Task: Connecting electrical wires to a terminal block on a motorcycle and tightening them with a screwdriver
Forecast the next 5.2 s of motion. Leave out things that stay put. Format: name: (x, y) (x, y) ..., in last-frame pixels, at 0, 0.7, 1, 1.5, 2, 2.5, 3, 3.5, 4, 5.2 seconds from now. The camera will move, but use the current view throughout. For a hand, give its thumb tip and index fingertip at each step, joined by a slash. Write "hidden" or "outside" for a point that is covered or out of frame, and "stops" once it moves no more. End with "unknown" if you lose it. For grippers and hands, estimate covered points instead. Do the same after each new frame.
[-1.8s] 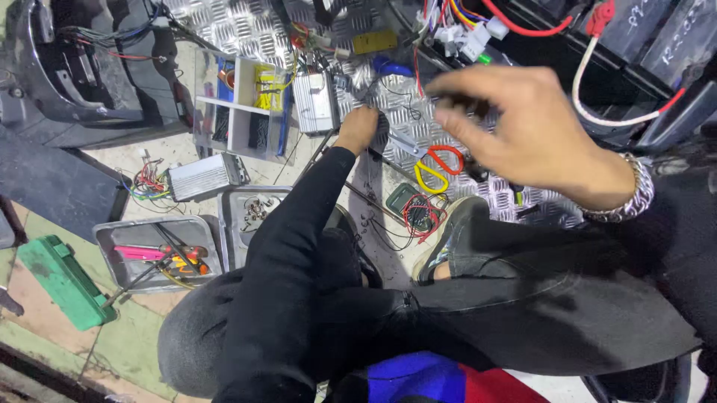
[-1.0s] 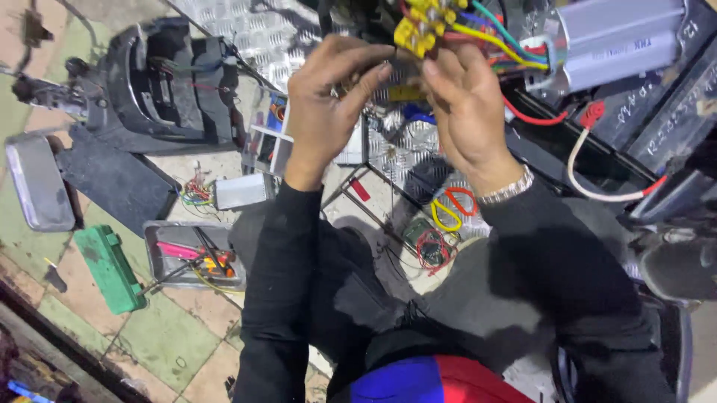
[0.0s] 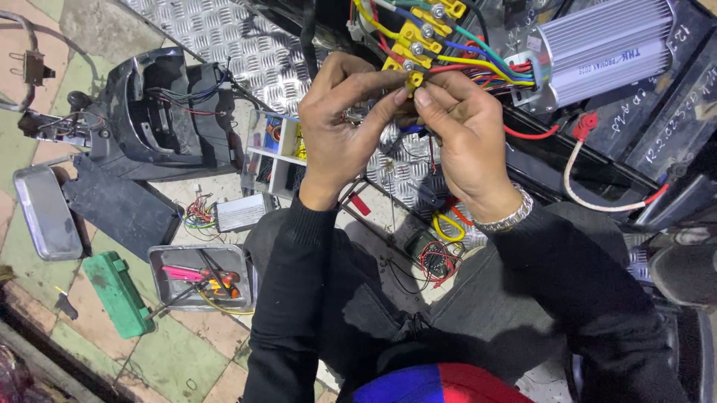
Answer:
left hand: (408, 97)/(402, 77) (404, 99)/(399, 75) (408, 89)/(394, 77) (402, 99)/(405, 55) (405, 100)/(419, 74) (407, 85)/(393, 72) (411, 88)/(398, 69) (404, 99)/(415, 75) (408, 84)/(397, 76) (382, 102)/(370, 107)
right hand: (420, 101)/(413, 75) (423, 99)/(414, 78) (423, 100)/(412, 75) (423, 98)/(414, 75) (438, 88)/(416, 80) (442, 86)/(418, 82) (448, 82)/(421, 80) (447, 85)/(418, 76) (448, 84)/(416, 72) (442, 153)/(422, 109)

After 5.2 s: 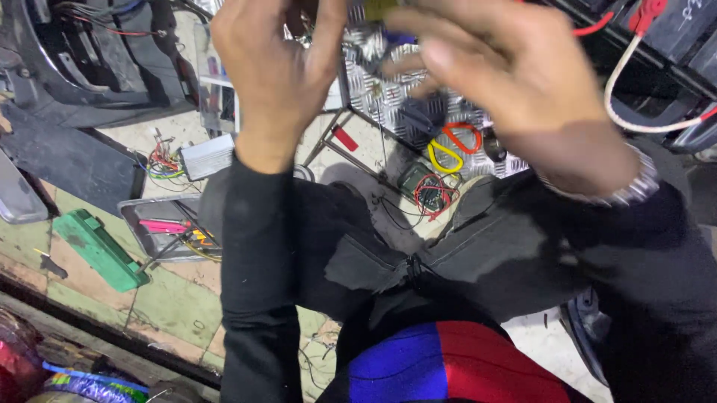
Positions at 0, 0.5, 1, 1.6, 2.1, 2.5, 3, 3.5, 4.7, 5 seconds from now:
long T-handle socket wrench: (383, 131) (383, 131) (384, 141) (329, 274) (291, 256) (322, 269) (338, 211) (337, 232) (350, 250) (320, 187)
left hand: outside (338, 136)/(329, 133) (369, 143)/(367, 135) (268, 297)/(265, 270) (264, 283)/(251, 262) (297, 294)/(279, 264) (291, 269)/(294, 279) (310, 276)/(298, 251) (284, 272)/(294, 236) (270, 275)/(275, 218)
right hand: (427, 62)/outside (541, 184)/(550, 161) (600, 2)/outside outside outside outside outside outside outside outside

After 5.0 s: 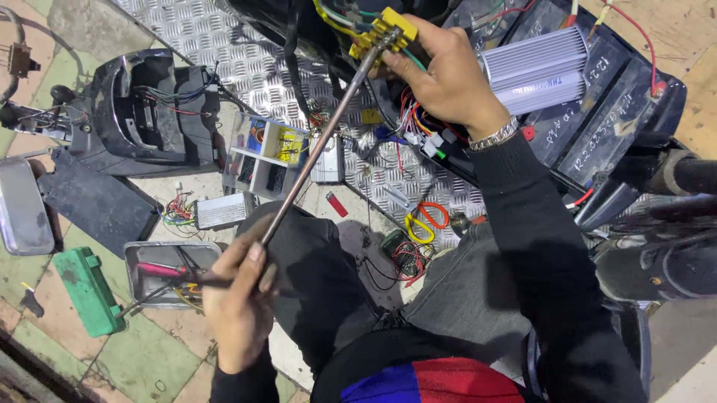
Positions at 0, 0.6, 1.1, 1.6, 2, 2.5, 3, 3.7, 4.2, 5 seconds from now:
yellow terminal block with wires: (382, 40) (384, 40) (382, 44) (393, 25) (387, 36) (389, 40) (389, 43) (392, 37) (392, 36) (390, 42)
long T-handle socket wrench: (309, 166) (324, 185) (318, 175) (310, 161) (321, 181) (323, 170) (313, 174) (300, 166) (327, 169) (313, 167)
left hand: (259, 252)/(270, 218) (288, 262)/(289, 241) (259, 261)/(290, 237) (249, 234)/(269, 211) (285, 260)/(277, 240) (277, 260)/(280, 241) (246, 261)/(281, 226) (270, 261)/(252, 230) (282, 259)/(287, 237) (260, 242)/(268, 225)
right hand: (389, 57)/(385, 27) (391, 59)/(386, 26) (385, 62)/(379, 34) (401, 47)/(392, 11) (397, 59)/(399, 22) (395, 60)/(395, 35) (397, 60)/(388, 41) (397, 54)/(394, 26) (396, 56)/(397, 34) (393, 54)/(388, 44)

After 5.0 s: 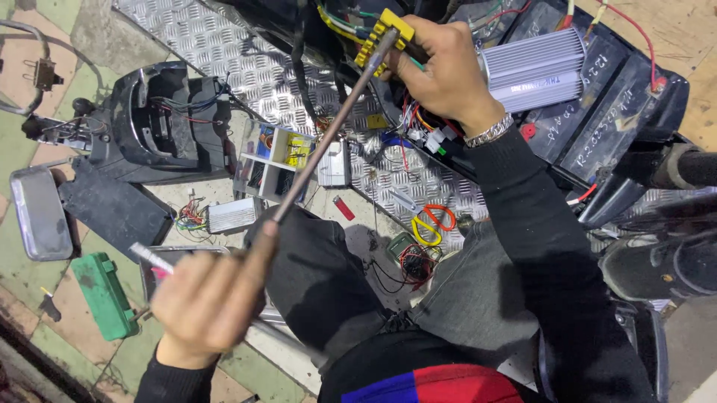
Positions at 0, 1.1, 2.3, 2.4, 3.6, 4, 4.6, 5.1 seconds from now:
long T-handle socket wrench: (310, 166) (352, 177) (397, 193) stops
left hand: (260, 238)/(267, 222) (296, 155)/(302, 169) (367, 71)/(365, 63) (369, 72)/(366, 66) (371, 68)/(368, 56) (362, 76)/(369, 58) (371, 64)/(360, 68) (373, 75)/(372, 59)
right hand: (387, 55)/(382, 45) (402, 50)/(392, 32) (396, 50)/(397, 45) (397, 48)/(392, 39) stops

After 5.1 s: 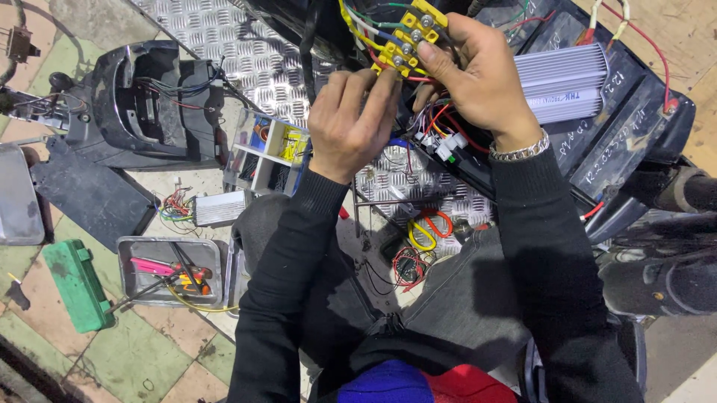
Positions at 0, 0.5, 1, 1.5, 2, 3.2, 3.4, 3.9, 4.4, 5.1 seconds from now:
left hand: (390, 80)/(392, 64) (389, 69)/(381, 67) (387, 73)/(384, 66) (387, 80)/(390, 59) (388, 71)/(379, 71) (389, 73)/(386, 62) (391, 68)/(381, 73) (317, 62)/(315, 45) (367, 56)/(367, 57) (376, 55)/(376, 62)
right hand: (419, 54)/(415, 40) (419, 52)/(414, 38) (419, 52)/(415, 38) (419, 53)/(414, 38) (420, 52)/(412, 33) (421, 51)/(412, 25) (422, 52)/(413, 29) (424, 49)/(417, 32) (424, 51)/(417, 31) (420, 74)/(423, 31)

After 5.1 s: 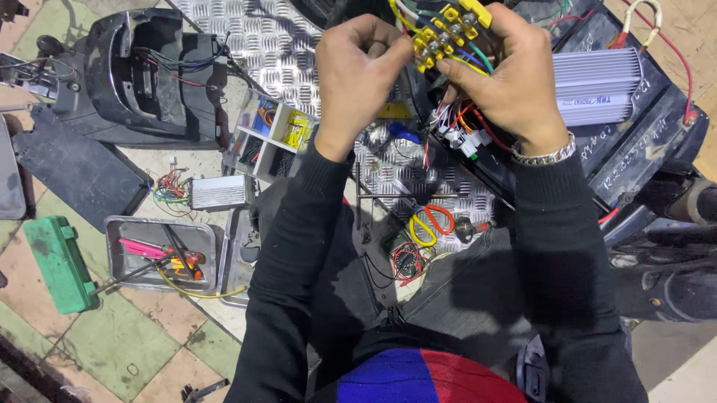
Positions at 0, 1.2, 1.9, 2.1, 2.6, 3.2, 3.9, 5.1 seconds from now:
yellow terminal block with wires: (450, 34) (445, 43) (440, 44) (441, 46) (447, 47) (461, 50) (452, 45) (453, 53)
short red wire: (406, 31) (396, 43) (383, 28) (385, 41) (395, 46) (411, 49) (401, 49) (408, 46)
left hand: (403, 45)/(402, 52) (410, 70)/(402, 71) (381, 48)/(380, 37) (388, 65)/(383, 71) (417, 78)/(416, 57) (434, 68)/(415, 85) (435, 69)/(397, 88) (421, 83)/(412, 83)
right hand: (446, 69)/(456, 24) (453, 91)/(457, 30) (462, 128)/(447, 70) (463, 122)/(446, 57) (468, 122)/(448, 47) (456, 108)/(467, 66) (481, 58)/(485, 65) (446, 109)/(495, 33)

